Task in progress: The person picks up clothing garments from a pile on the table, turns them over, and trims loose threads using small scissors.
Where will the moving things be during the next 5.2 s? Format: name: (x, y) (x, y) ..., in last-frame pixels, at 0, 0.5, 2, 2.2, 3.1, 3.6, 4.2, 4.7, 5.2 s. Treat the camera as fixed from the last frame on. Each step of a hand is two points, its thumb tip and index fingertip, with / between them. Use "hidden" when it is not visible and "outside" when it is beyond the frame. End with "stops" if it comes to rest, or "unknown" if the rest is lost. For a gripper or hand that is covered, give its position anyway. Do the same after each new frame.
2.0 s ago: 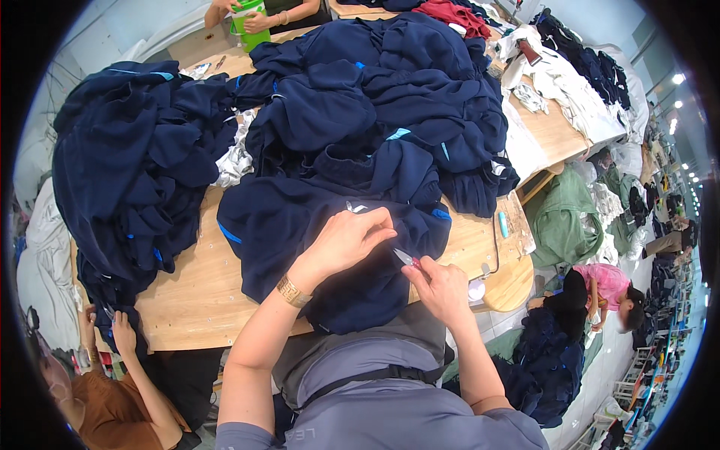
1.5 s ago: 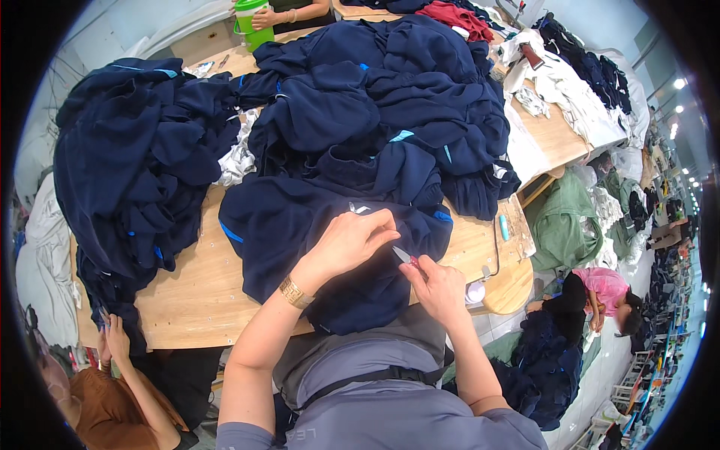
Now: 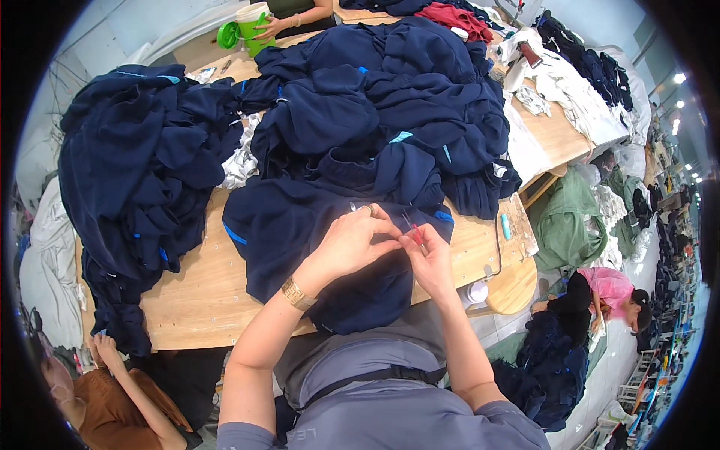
small red-handled thread snips: (414, 233) (440, 232) (423, 239) (414, 232) (392, 230) (387, 239) (381, 232) (380, 230) (379, 239)
left hand: (395, 245)/(394, 236) (394, 236)/(389, 232) (359, 227)/(371, 221) (363, 223)/(368, 218) (354, 227)/(358, 219) (355, 233)/(355, 230) (354, 234)/(353, 230) (355, 234)/(354, 231) (358, 238)/(357, 235)
right hand: (402, 236)/(407, 243) (431, 238)/(427, 246) (403, 244)/(407, 242) (405, 239)/(406, 248) (389, 238)/(405, 241) (383, 247)/(406, 246) (375, 241)/(401, 236) (373, 242)/(398, 235) (376, 249)/(402, 239)

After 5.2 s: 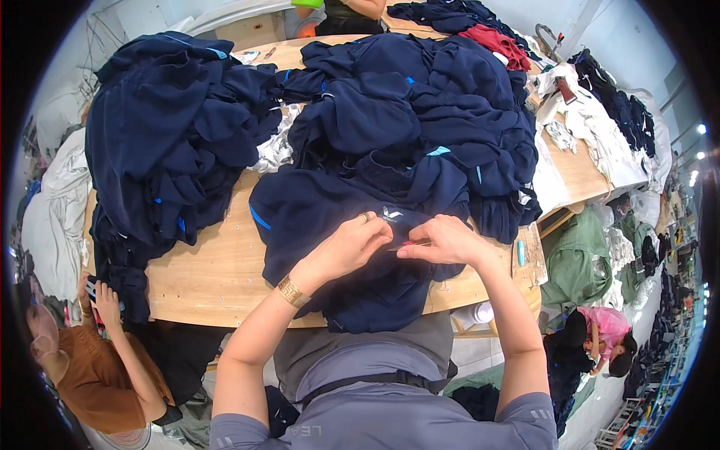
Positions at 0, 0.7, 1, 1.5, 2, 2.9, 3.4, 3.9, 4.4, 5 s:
small red-handled thread snips: (405, 245) (428, 228) (436, 229) (470, 241) (431, 238) (425, 262) (425, 257) (439, 254) (499, 249) (487, 241)
left hand: (386, 241)/(386, 238) (390, 236)/(388, 227) (403, 260)/(408, 246) (405, 239)/(404, 237) (405, 244)/(404, 243) (407, 240)/(399, 238) (401, 231)/(395, 230) (398, 338)/(390, 332) (337, 272)/(357, 280) (395, 271)/(402, 259)
right hand: (402, 254)/(427, 249) (407, 236)/(407, 237) (414, 239)/(415, 239) (446, 244)/(446, 240) (422, 240)/(426, 242) (420, 269)/(438, 275) (420, 264)/(439, 269) (410, 256)/(421, 238) (482, 239)/(481, 240) (464, 241)/(462, 243)

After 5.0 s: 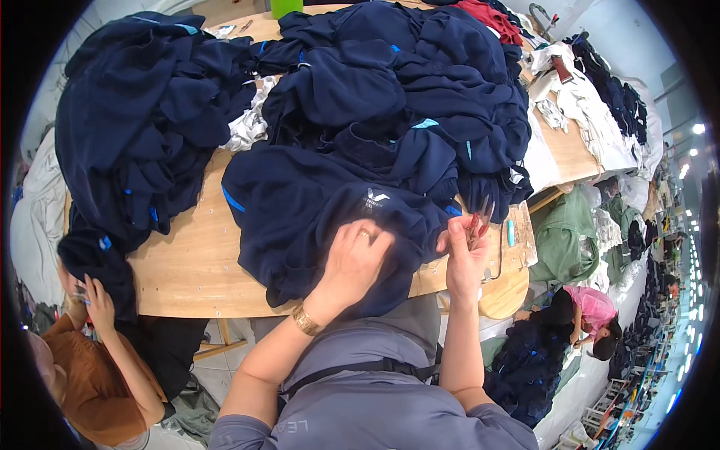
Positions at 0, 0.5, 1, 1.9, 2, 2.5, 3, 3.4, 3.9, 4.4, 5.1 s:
small red-handled thread snips: (478, 223) (490, 222) (479, 191) (352, 181) (355, 185) (357, 184) (315, 250) (303, 258) (330, 222) (332, 220) (333, 213)
navy shirt with white logo and blue trim: (338, 222) (340, 225) (330, 226) (285, 251) (288, 249) (289, 245) (291, 249) (292, 248) (290, 250) (292, 250) (287, 241)
left hand: (378, 253)/(385, 242) (388, 286)/(379, 272) (372, 220)/(362, 216) (296, 284)/(289, 271) (296, 283)/(284, 260) (299, 265)/(292, 257) (276, 248)/(279, 250) (275, 248)/(279, 252) (218, 256)/(223, 252) (291, 276)/(281, 259) (293, 274)/(280, 251)
right hand: (453, 222)/(451, 224) (471, 225)/(465, 222) (456, 194)/(446, 195) (329, 197)/(323, 200) (331, 200)/(325, 202) (335, 199)/(326, 200) (315, 258)/(334, 268) (300, 265)/(327, 267) (324, 235)/(333, 242) (318, 255)/(330, 246) (306, 240)/(318, 234)

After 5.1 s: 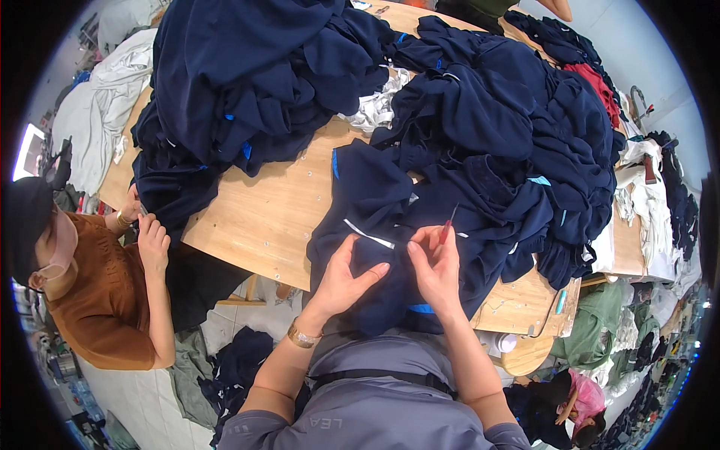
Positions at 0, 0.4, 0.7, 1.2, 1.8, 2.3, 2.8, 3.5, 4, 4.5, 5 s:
small red-handled thread snips: (447, 228) (428, 228) (438, 233) (423, 242) (416, 226) (441, 224) (404, 262) (400, 260) (423, 240) (432, 238) (405, 264)
left hand: (388, 270)/(381, 243) (376, 270)/(362, 222) (390, 276)/(386, 241) (386, 268)/(386, 248) (380, 269)/(377, 252) (372, 264)/(377, 254) (362, 256)/(370, 245) (372, 265)/(377, 256) (383, 267)/(379, 254) (375, 245)/(371, 242) (376, 242)/(373, 241)
right hand: (411, 243)/(426, 242) (390, 260)/(412, 248) (398, 256)/(417, 243) (394, 259)/(409, 246) (392, 254)/(409, 245) (425, 234)/(426, 244) (396, 275)/(420, 276) (395, 273)/(420, 270) (392, 264)/(409, 255) (408, 248)/(421, 251) (400, 277)/(423, 276)

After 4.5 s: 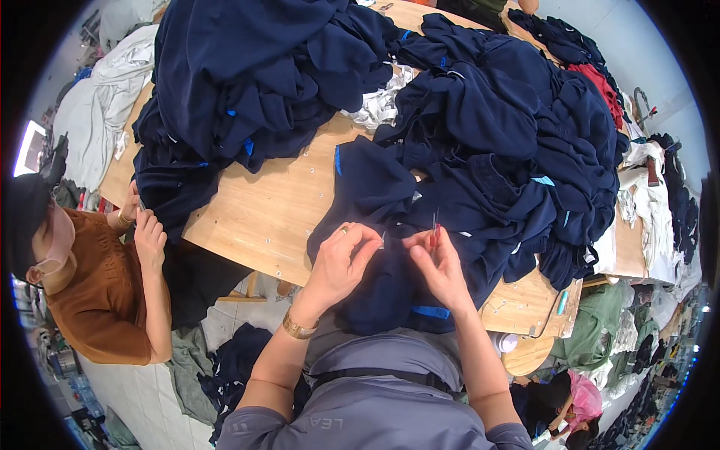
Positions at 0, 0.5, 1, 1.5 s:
small red-handled thread snips: (434, 237) (407, 263) (439, 235) (487, 200)
left hand: (378, 244)/(373, 241) (378, 241)/(375, 239) (296, 201)/(297, 203) (371, 262)/(366, 251)
right hand: (411, 247)/(423, 250) (402, 276)/(425, 275) (411, 252)/(426, 241) (452, 233)/(468, 209)

